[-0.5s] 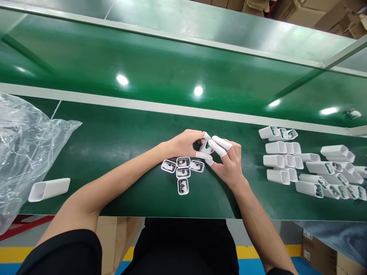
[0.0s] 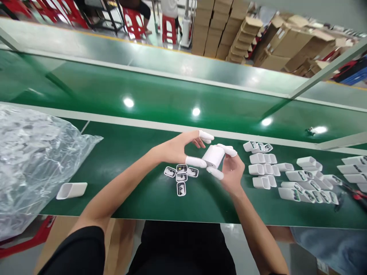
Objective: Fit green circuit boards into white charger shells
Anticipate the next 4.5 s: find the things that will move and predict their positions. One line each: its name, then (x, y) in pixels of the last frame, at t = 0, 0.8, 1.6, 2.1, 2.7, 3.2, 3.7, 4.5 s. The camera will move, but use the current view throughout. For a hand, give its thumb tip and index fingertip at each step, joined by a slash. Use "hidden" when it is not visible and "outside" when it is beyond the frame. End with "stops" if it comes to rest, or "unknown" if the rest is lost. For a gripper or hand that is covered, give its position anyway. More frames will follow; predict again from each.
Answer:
white charger shell: (214, 157) (210, 147) (221, 141) (223, 158) (212, 148) (154, 139) (153, 140) (147, 141)
left hand: (206, 162)/(213, 142) (211, 164)/(198, 144) (222, 167)/(215, 132) (215, 193)/(212, 144) (213, 156)/(212, 130) (156, 145)/(155, 140) (159, 142)/(154, 145) (142, 136)/(143, 137)
right hand: (207, 165)/(218, 146) (227, 155)/(216, 149) (223, 154)/(230, 141) (215, 182)/(222, 145) (204, 162)/(208, 138) (217, 164)/(224, 144) (241, 163)/(254, 147) (251, 157)/(261, 138)

